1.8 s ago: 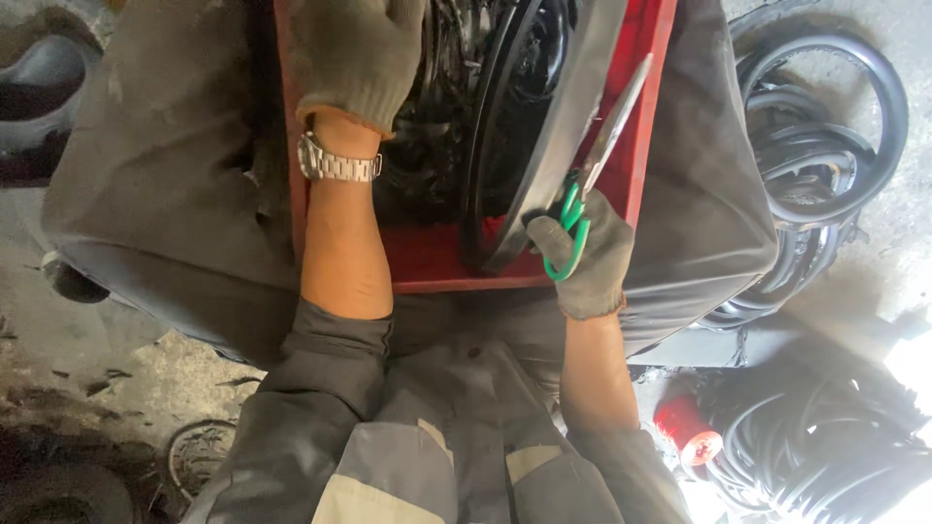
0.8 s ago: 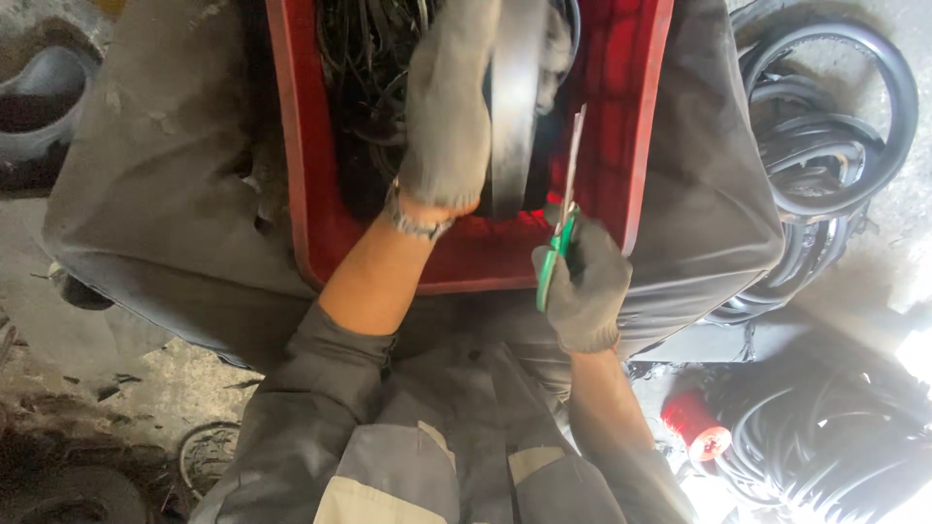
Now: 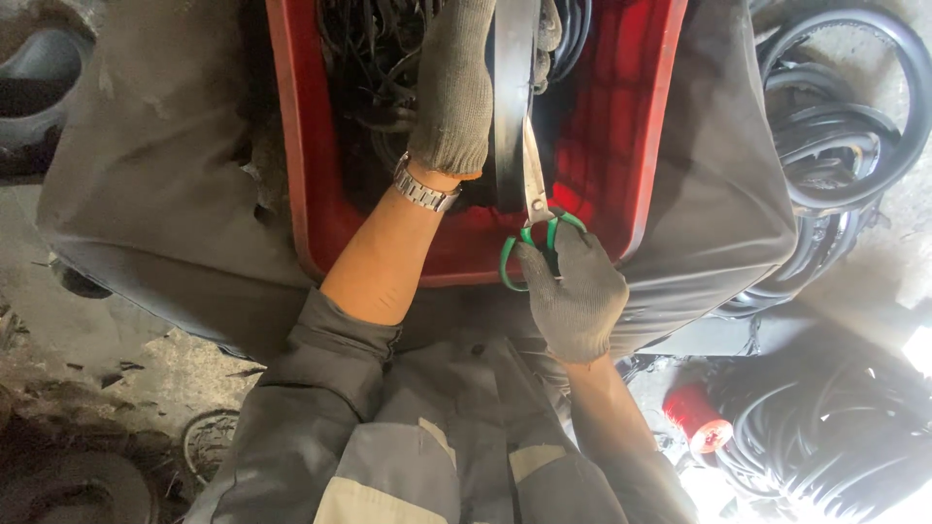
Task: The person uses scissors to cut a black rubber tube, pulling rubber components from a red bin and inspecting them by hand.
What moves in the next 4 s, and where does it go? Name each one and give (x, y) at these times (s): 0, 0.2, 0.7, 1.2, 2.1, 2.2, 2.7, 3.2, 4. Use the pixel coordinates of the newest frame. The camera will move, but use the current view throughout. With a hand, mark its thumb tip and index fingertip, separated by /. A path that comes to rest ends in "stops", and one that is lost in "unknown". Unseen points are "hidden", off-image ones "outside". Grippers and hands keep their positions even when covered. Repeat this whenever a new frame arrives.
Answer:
green-handled scissors: (537, 213) (538, 211) (539, 202) (541, 194) (566, 153) (627, 138) (626, 149) (837, 315) hidden
smooth black rubber ring: (513, 87) (514, 90) (518, 93) (527, 93) (546, 86) (546, 92) (625, 36) (731, 215) hidden
left hand: (481, 3)/(514, 13) (482, 0)/(523, 22) (508, 32)/(514, 15) (496, 8)/(542, 35) (526, 9)/(562, 56) (533, 9)/(567, 61) outside outside (510, 31)/(517, 46)
right hand: (520, 242)/(548, 213) (521, 241)/(548, 213) (519, 231)/(543, 207) (523, 225)/(548, 196) (553, 184)/(568, 166) (595, 174)/(601, 150) (579, 168)/(610, 160) (803, 244)/(795, 239) (722, 343)/(711, 352)

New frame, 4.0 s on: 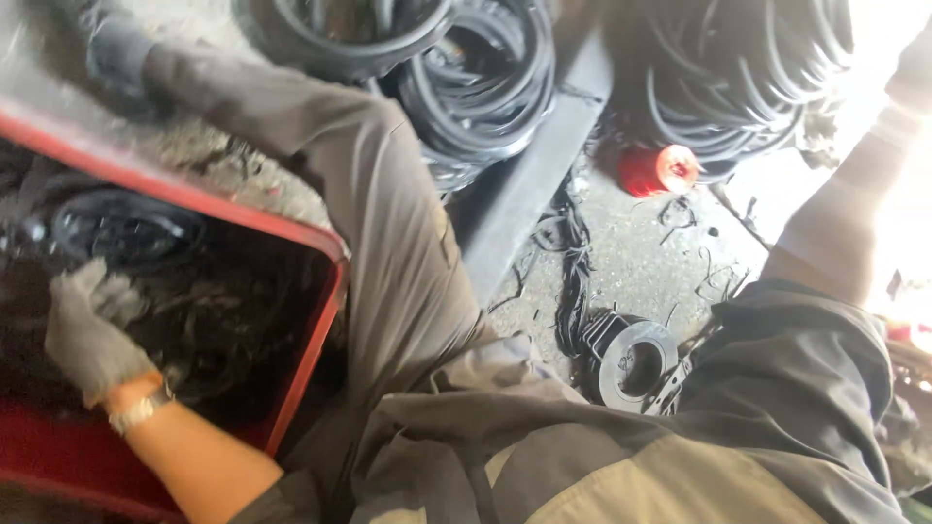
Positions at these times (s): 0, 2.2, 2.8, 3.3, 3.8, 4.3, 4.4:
black rubber ring with ragged edge: hidden outside outside (38, 67) (66, 123) outside outside
left hand: (61, 278)/(100, 261) (68, 297)/(103, 270) (3, 354)/(32, 333) (12, 352)/(79, 358) outside outside outside
right hand: (536, 119)/(545, 130) outside outside outside outside/(253, 15) (121, 279)/(110, 272) (130, 328)/(138, 316)

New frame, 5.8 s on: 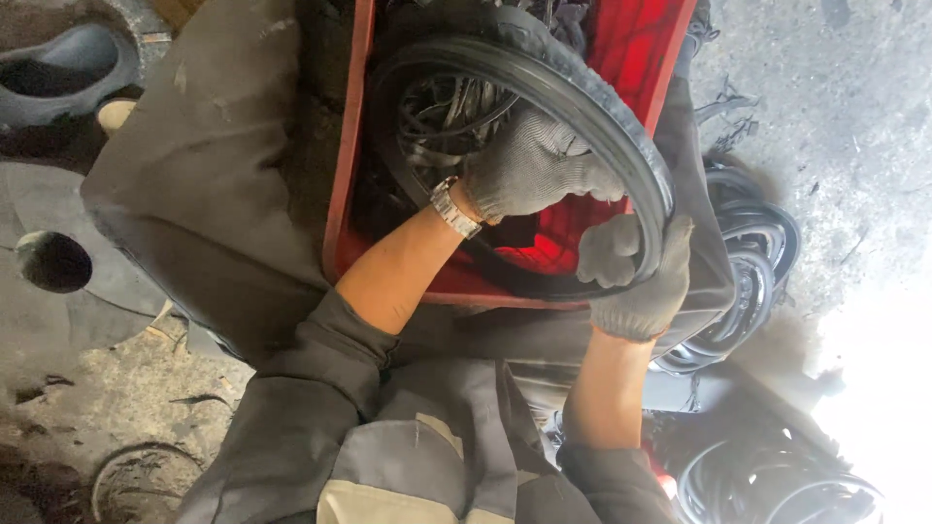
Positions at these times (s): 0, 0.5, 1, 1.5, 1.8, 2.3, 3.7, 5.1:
black rubber ring with ragged edge: (524, 160) (537, 161) (533, 157) (522, 155) (527, 160) (551, 170) (577, 179) (559, 156)
left hand: (615, 181)/(616, 154) (587, 157)/(566, 147) (611, 159)/(617, 140) (617, 153)/(625, 139) (561, 118)/(550, 124) (575, 166)/(589, 102) (578, 151)/(592, 99) (533, 249)/(541, 185)
right hand: (696, 225)/(629, 230) (708, 247)/(642, 248) (700, 230)/(638, 253) (660, 175)/(631, 168) (653, 183)/(634, 193) (740, 231)/(668, 238) (743, 238)/(703, 218) (646, 187)/(669, 200)

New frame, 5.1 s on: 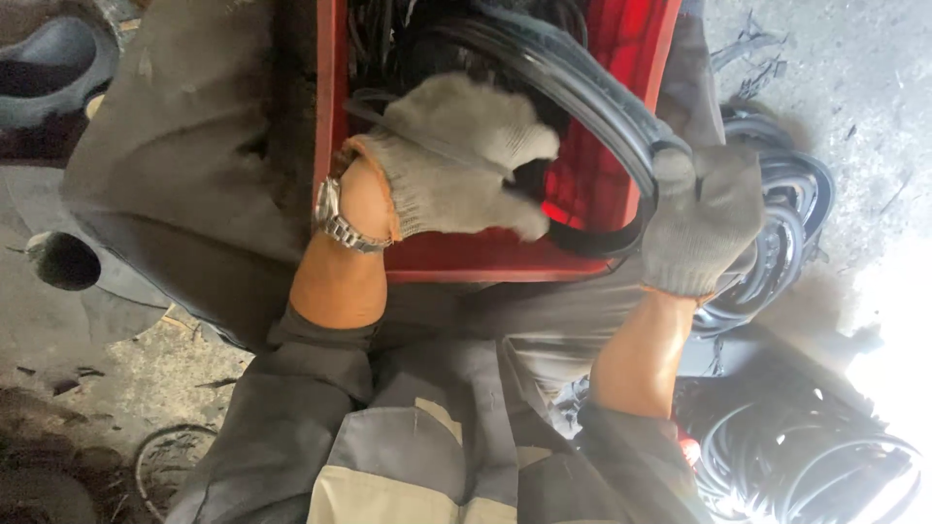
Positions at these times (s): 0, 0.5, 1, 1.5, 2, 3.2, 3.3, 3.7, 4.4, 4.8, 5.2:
black rubber ring with ragged edge: (561, 124) (588, 117) (638, 130) (609, 135) (594, 132) (599, 102) (573, 99) (514, 96) (605, 119) (588, 100) (589, 98)
thin black rubber strip loop: (415, 134) (405, 172) (449, 162) (434, 105) (468, 90) (442, 96) stops
left hand: (531, 229)/(539, 158) (551, 225)/(530, 181) (540, 231)/(594, 185) (543, 93)/(541, 42) (434, 145)/(436, 118) (586, 146)/(593, 159) (560, 123)/(571, 152) (471, 61)/(548, 113) (573, 174)/(585, 201) (572, 179)/(584, 210) (587, 223)/(562, 230)
right hand: (656, 156)/(683, 169) (688, 126)/(690, 152) (749, 20)/(724, 52) (726, 13)/(703, 41) (730, 14)/(709, 44) (568, 212)/(577, 232) (646, 205)/(633, 229) (562, 199)/(628, 154) (752, 16)/outside (656, 133)/(682, 99) (628, 164)/(647, 154)

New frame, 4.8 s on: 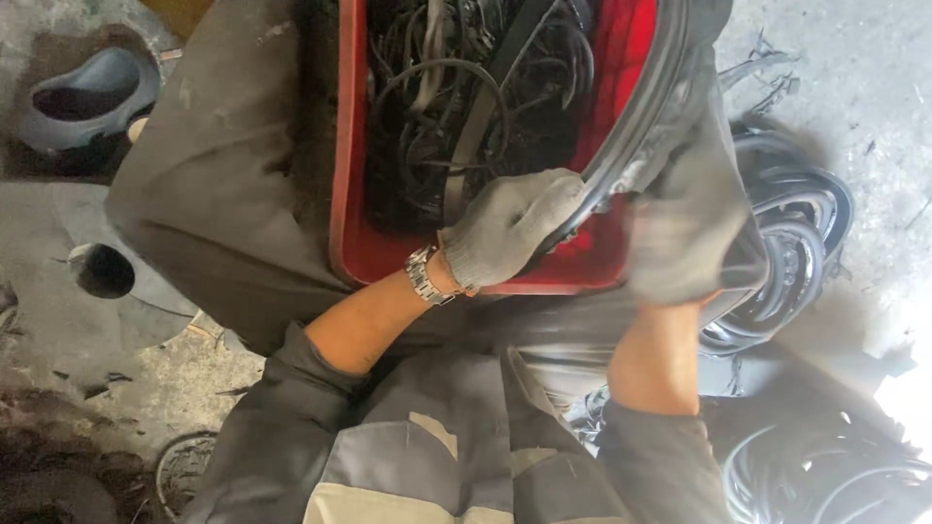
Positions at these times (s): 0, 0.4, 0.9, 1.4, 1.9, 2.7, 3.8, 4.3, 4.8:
black rubber ring with ragged edge: (590, 109) (593, 107) (552, 121) (576, 148) (549, 188) (506, 213) hidden hidden (679, 87)
ragged black rubber trim strip: hidden hidden hidden hidden (720, 79) hidden (615, 168) (587, 203) (534, 198)
left hand: (573, 186)/(586, 216) (588, 229)/(564, 237) (519, 242)/(495, 250) (583, 227)/(570, 206) (530, 319)/(530, 276) (464, 321)/(441, 297) unknown
right hand: (658, 141)/(684, 108) (633, 172)/(652, 162) (681, 139)/(686, 122) (655, 84)/(641, 132) (819, 5)/(794, 43) (591, 117)/(616, 165) (584, 252)/(585, 253) (582, 263)/(579, 250) (694, 119)/(637, 138)

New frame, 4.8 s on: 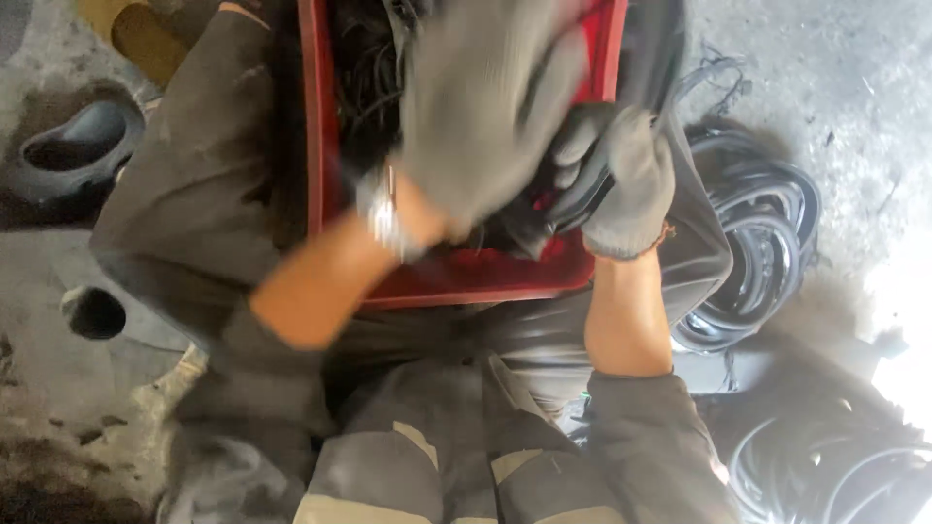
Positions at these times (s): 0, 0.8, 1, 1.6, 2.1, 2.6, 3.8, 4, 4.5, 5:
black rubber ring with ragged edge: (604, 102) (570, 81) (562, 76) (558, 69) (598, 65) (588, 86) (651, 89) (601, 96) (649, 93) (631, 53)
ragged black rubber trim strip: (500, 216) (414, 213) (419, 218) hidden hidden hidden hidden hidden hidden hidden
left hand: (560, 58)/(546, 45) (356, 254)/(340, 267) (351, 212)/(316, 198) (498, 140)/(492, 115) (477, 128)/(476, 133) (514, 176)/(490, 125) (451, 181)/(468, 163) (423, 158)/(430, 141) (554, 165)/(554, 162) (482, 191)/(466, 189)

